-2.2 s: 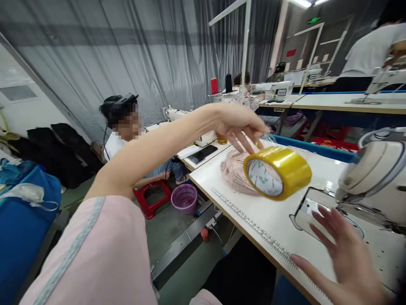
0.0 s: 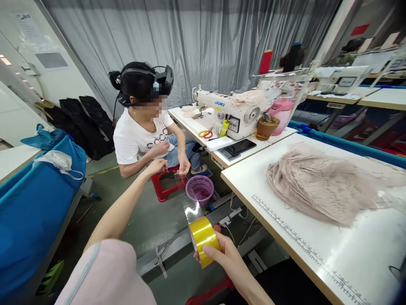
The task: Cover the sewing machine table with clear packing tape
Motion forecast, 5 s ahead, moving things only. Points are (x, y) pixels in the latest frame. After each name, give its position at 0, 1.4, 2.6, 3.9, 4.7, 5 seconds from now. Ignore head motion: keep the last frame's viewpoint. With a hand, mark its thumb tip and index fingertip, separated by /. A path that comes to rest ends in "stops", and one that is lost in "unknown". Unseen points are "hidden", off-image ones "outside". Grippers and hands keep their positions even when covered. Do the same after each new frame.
yellowish roll of clear packing tape: (204, 241) (200, 231) (214, 264) (214, 262) (223, 288) outside
left hand: (173, 162)/(168, 170) (199, 225)/(205, 228) (207, 247)/(199, 246) (189, 200)/(198, 203) (200, 210)/(203, 213) (229, 234)/(227, 229)
right hand: (203, 244)/(198, 241) (196, 228)/(197, 227) (207, 252)/(207, 252) (209, 251)/(209, 252) (219, 276)/(219, 278) outside

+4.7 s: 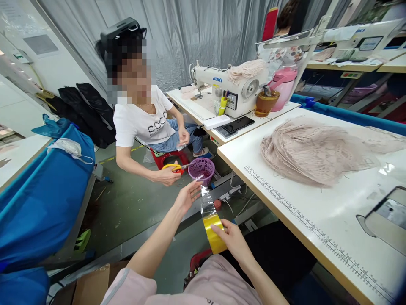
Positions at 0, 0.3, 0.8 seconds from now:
yellowish roll of clear packing tape: (215, 234) (239, 260) outside
left hand: (196, 180)/(200, 183) (219, 194)/(219, 191) (355, 215)/(344, 212)
right hand: (211, 224)/(213, 228) (237, 255)/(234, 257) outside

